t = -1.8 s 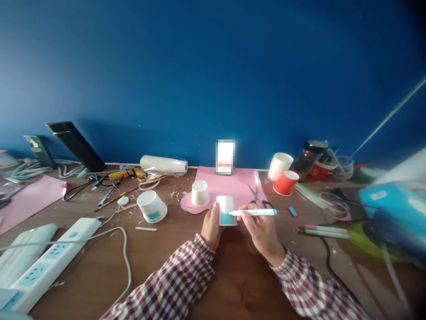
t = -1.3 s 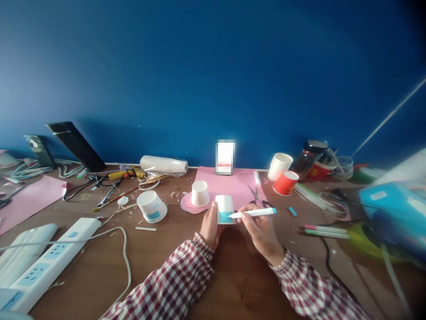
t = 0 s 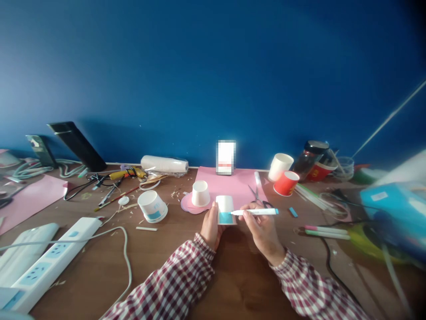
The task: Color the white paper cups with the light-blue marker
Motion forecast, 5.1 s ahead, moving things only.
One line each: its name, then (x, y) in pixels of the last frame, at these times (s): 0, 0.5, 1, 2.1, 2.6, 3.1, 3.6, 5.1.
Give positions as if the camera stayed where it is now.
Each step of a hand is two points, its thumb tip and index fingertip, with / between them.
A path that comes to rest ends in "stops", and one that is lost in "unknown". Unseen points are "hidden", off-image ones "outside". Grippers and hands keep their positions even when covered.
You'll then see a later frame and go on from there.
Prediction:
light-blue marker with a white barrel: (255, 212) (253, 214) (252, 217) (254, 217) (253, 218) (258, 218) (247, 218) (249, 218)
left hand: (218, 198)/(227, 205) (220, 200)/(228, 206) (220, 200)/(227, 207) (222, 202)/(228, 212) (223, 203)/(228, 212) (214, 197)/(227, 201) (213, 197)/(229, 201) (230, 209)/(232, 201)
right hand: (244, 208)/(241, 214) (242, 212)/(239, 215) (240, 216)/(238, 220) (242, 216)/(239, 219) (241, 217)/(238, 221) (248, 211)/(242, 202) (235, 219)/(235, 203) (237, 215)/(238, 203)

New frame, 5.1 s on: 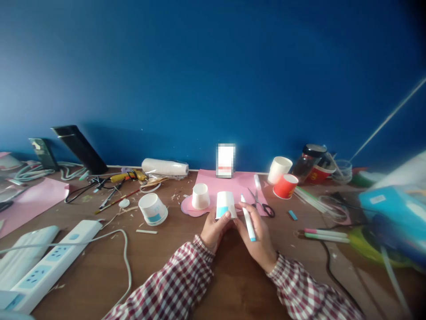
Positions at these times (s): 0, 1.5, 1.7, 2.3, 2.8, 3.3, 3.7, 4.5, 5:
left hand: (230, 212)/(232, 204) (231, 211)/(232, 204) (231, 211)/(231, 204) (230, 212)/(229, 204) (236, 217)/(220, 201) (233, 213)/(223, 205) (235, 216)/(222, 202) (237, 218)/(225, 204) (236, 216)/(227, 206)
right hand: (237, 218)/(238, 206) (237, 218)/(238, 206) (236, 218)/(238, 206) (237, 219)/(238, 205) (246, 217)/(242, 200) (239, 217)/(239, 202) (246, 212)/(244, 199) stops

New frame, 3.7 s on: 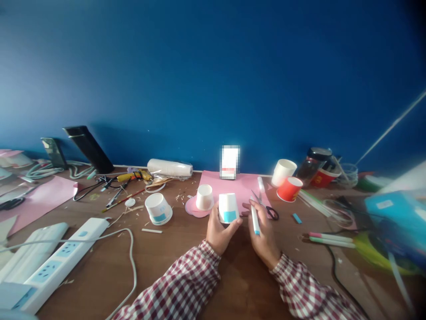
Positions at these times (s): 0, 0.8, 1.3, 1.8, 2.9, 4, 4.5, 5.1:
light-blue marker with a white barrel: (255, 217) (252, 216) (249, 217) (253, 205) (252, 213) (252, 211) (258, 216) (255, 219)
left hand: (239, 218)/(226, 203) (241, 220)/(229, 206) (240, 218)/(231, 207) (239, 218)/(229, 206) (241, 220)/(231, 208) (238, 216)/(236, 210) (235, 212)/(234, 211) (240, 221)/(237, 208)
right hand: (251, 214)/(248, 201) (251, 214)/(249, 198) (253, 214)/(248, 200) (254, 213)/(248, 214) (245, 215)/(244, 215) (252, 217)/(245, 210) (263, 214)/(254, 201) (241, 221)/(248, 208)

